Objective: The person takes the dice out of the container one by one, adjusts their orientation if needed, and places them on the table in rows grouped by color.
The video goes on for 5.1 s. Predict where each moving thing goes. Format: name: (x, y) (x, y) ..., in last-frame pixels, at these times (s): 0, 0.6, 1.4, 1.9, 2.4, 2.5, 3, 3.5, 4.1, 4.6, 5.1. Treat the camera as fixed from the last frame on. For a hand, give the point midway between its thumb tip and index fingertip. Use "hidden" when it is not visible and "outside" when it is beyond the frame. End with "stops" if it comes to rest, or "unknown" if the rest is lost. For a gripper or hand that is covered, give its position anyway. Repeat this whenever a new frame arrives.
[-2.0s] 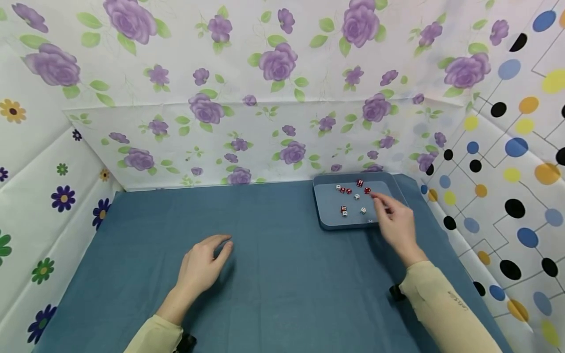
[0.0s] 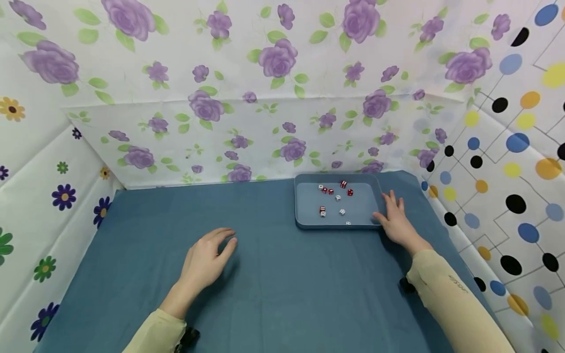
blue plastic tray: (340, 201) (313, 207) (283, 211) (281, 210) (278, 211) (278, 211) (278, 211) (277, 211) (272, 210) stops
white die: (348, 223) (324, 230) (295, 233) (293, 233) (289, 234) (289, 234) (289, 234) (289, 234) (283, 232) stops
white die: (322, 213) (299, 221) (270, 227) (267, 226) (263, 226) (263, 226) (263, 226) (264, 226) (258, 225) stops
white die: (342, 211) (318, 217) (289, 222) (287, 222) (283, 222) (283, 222) (283, 222) (283, 222) (278, 220) stops
left hand: (234, 235) (234, 235) (238, 232) (243, 233) (241, 231) (241, 231) (247, 228) (262, 223) (260, 224) (262, 221) (275, 225)
right hand: (372, 202) (347, 205) (317, 201) (318, 201) (317, 201) (317, 201) (315, 202) (315, 200) (310, 200) stops

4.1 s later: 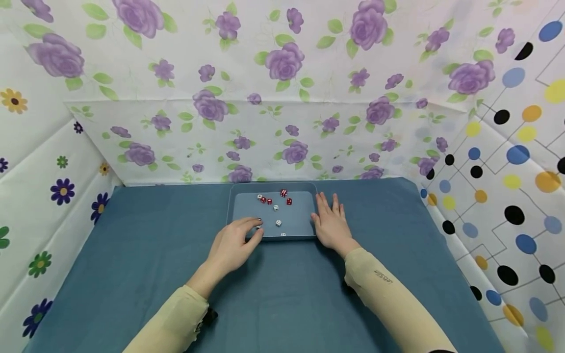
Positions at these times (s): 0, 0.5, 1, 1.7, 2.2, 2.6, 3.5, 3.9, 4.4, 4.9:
white die: (283, 234) (283, 235) (283, 235) (283, 235) (283, 234) (282, 230) (253, 247) (240, 257) (242, 262) (245, 262)
left hand: (261, 225) (263, 223) (275, 227) (280, 232) (281, 234) (279, 228) (250, 247) (239, 256) (239, 261) (242, 261)

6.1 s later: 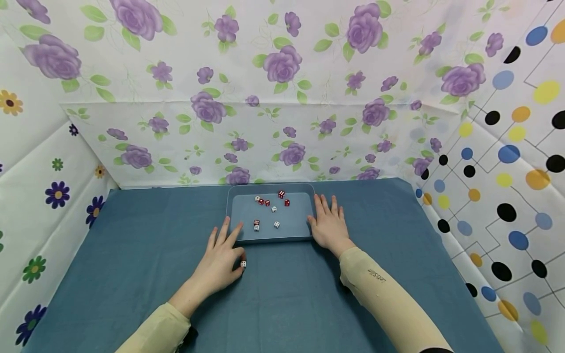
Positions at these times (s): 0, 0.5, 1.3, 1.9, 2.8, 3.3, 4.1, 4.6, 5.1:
white die: (256, 227) (256, 227) (256, 227) (256, 227) (257, 228) (257, 228) (252, 227) (251, 236) (250, 256)
left hand: (241, 263) (245, 263) (253, 228) (254, 228) (254, 230) (254, 228) (251, 229) (250, 238) (248, 257)

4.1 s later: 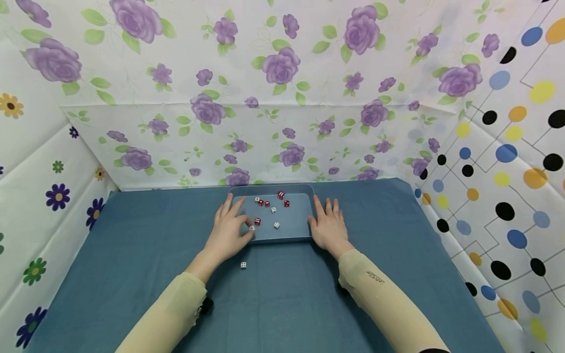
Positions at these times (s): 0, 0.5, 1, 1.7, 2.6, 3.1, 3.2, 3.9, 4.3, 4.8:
white die: (252, 227) (251, 237) (250, 257) (250, 263) stops
left hand: (250, 230) (249, 239) (248, 257) (248, 262) (248, 263) (248, 263) (248, 263) (248, 264) (249, 264) (258, 249)

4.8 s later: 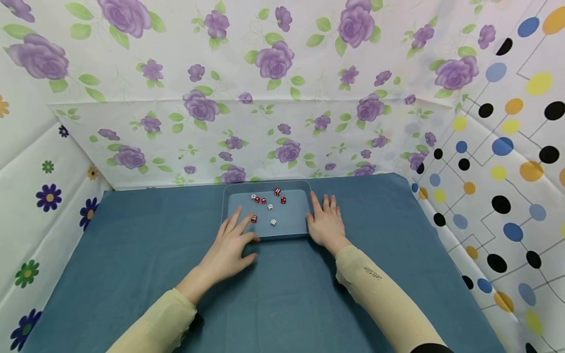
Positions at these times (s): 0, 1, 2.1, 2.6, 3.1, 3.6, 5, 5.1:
white die: (273, 222) (273, 222) (274, 223) (274, 224) (273, 224) (274, 225) (264, 233) (263, 237)
left hand: (255, 247) (271, 220) (272, 224) (272, 224) (272, 224) (272, 225) (262, 234) (260, 238)

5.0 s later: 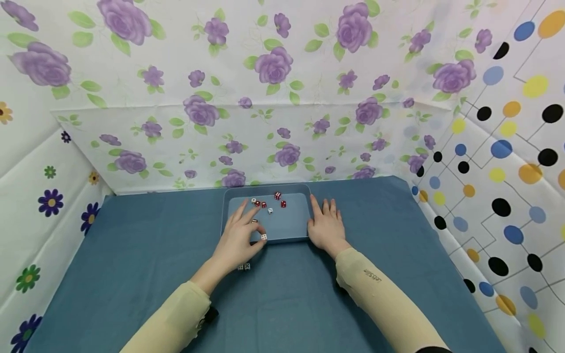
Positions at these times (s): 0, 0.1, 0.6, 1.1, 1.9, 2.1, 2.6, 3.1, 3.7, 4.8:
white die: (264, 236) (263, 240) (253, 259) (253, 266) stops
left hand: (262, 238) (260, 241) (252, 259) (252, 265) (252, 265) (253, 265) (253, 265) (253, 265) (253, 264) (257, 242)

